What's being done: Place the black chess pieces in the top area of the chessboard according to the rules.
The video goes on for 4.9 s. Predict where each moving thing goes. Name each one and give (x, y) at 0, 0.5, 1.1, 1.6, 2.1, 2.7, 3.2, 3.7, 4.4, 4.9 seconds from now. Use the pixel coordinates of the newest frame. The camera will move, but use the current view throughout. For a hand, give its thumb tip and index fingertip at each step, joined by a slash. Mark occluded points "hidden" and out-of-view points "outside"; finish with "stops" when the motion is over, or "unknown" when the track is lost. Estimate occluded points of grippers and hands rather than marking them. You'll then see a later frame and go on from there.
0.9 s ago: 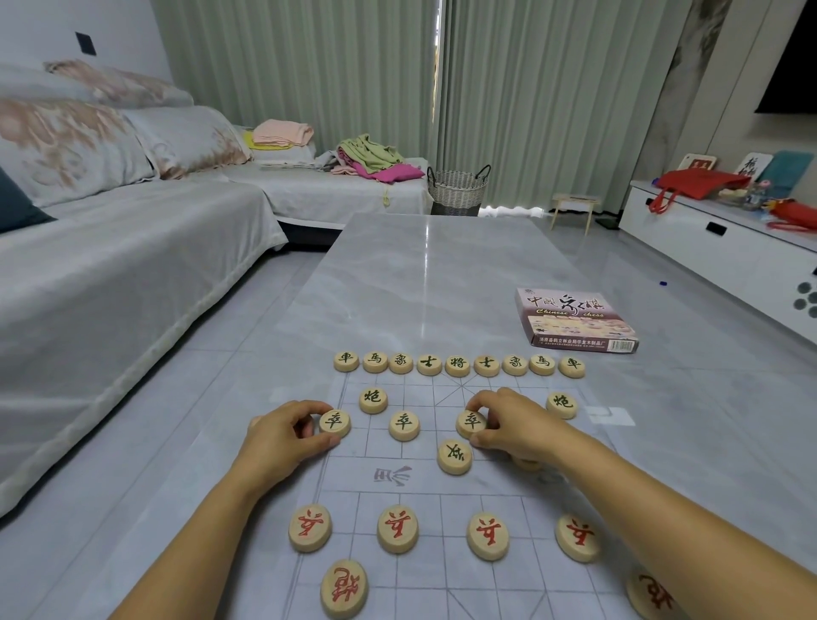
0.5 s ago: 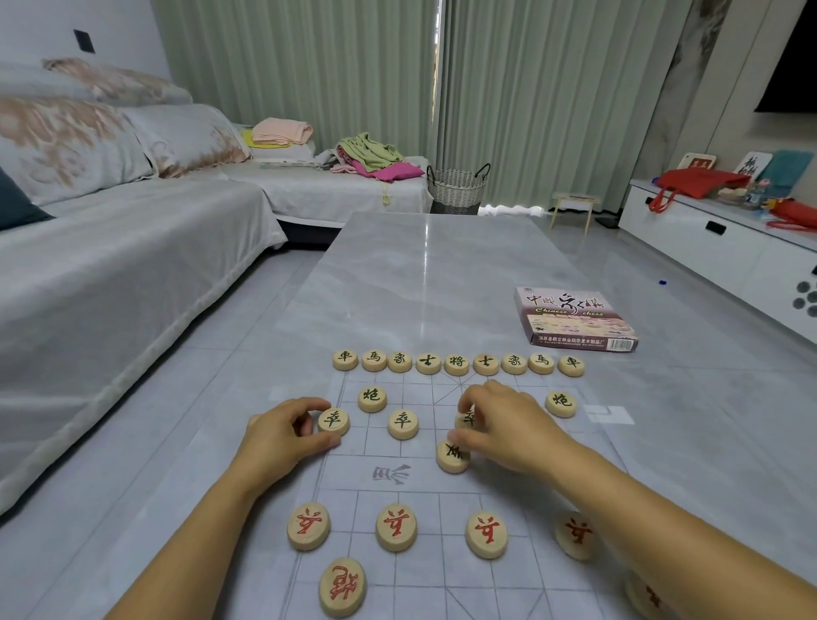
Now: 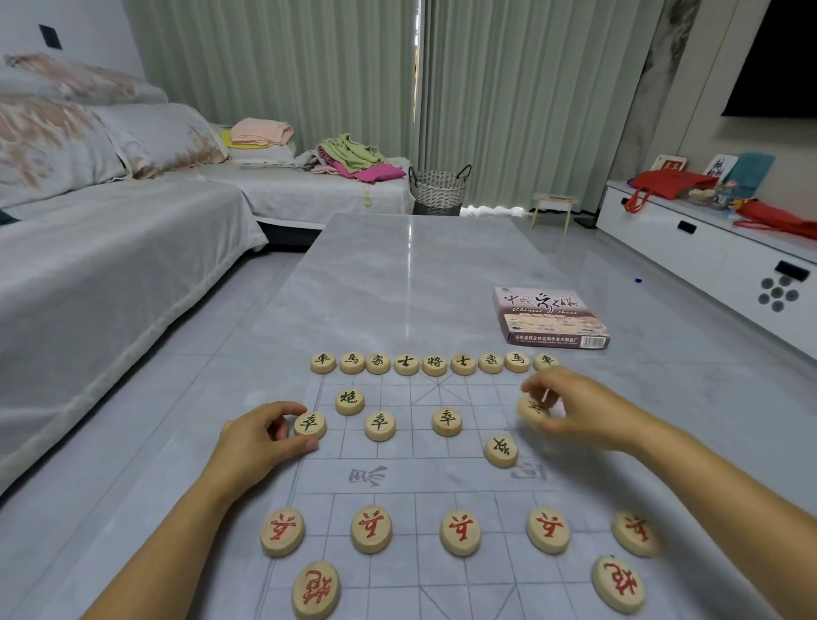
round wooden black soldier chess piece: (534, 409) (525, 427) (512, 424) stops
round wooden black soldier chess piece: (500, 450) (500, 450) (500, 450) (498, 450) (531, 411) (568, 431) (578, 427) stops
right hand: (522, 407)/(517, 389) (515, 430)/(514, 404) (507, 429)/(498, 398) (490, 437)/(480, 402) (517, 420)/(513, 401) (546, 434)/(578, 423) (563, 432)/(576, 413) (569, 434)/(571, 405) stops

